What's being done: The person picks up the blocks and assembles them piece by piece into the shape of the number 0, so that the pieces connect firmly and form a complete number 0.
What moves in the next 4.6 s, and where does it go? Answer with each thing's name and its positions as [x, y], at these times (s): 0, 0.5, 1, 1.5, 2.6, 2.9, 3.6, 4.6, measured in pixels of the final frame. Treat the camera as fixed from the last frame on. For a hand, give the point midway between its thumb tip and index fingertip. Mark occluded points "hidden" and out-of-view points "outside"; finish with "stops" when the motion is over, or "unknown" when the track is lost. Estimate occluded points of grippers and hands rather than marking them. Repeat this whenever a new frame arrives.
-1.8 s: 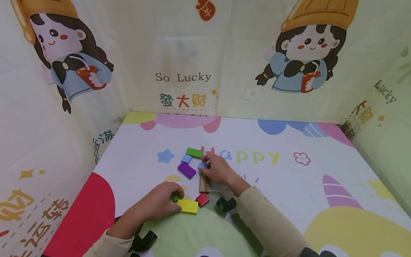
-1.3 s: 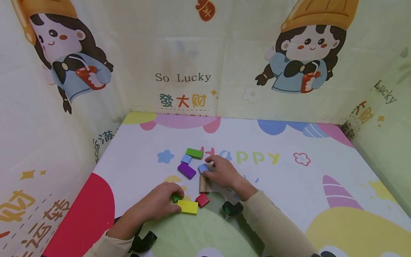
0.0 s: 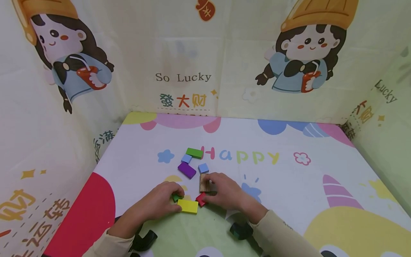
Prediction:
left hand: [181, 206] [182, 203] [184, 181] [187, 173] [186, 171] stops

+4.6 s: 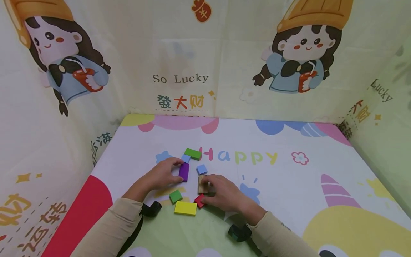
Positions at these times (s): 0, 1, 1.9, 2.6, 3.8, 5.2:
purple rectangular block: [184, 172] [179, 175] [178, 179] [178, 179] hidden [176, 180]
left hand: [182, 172] [177, 176] [176, 180] [176, 180] unknown

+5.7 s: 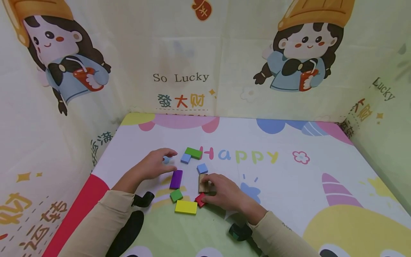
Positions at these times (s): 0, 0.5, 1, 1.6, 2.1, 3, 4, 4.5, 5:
left hand: [175, 163] [178, 160] [182, 158] [185, 158] [186, 157] [184, 162] [182, 165] stops

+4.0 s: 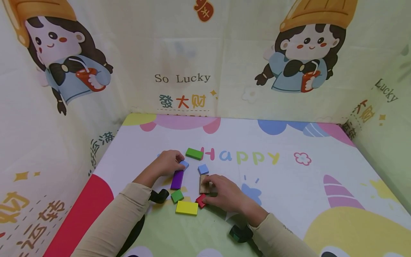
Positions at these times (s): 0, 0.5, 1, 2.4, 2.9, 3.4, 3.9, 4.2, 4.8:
left hand: [183, 165] [182, 166] [182, 166] [182, 168] [181, 177] [180, 180] stops
right hand: [202, 194] [202, 194] [202, 193] [202, 194] [202, 194] [202, 194] [204, 182] [205, 168] [200, 156]

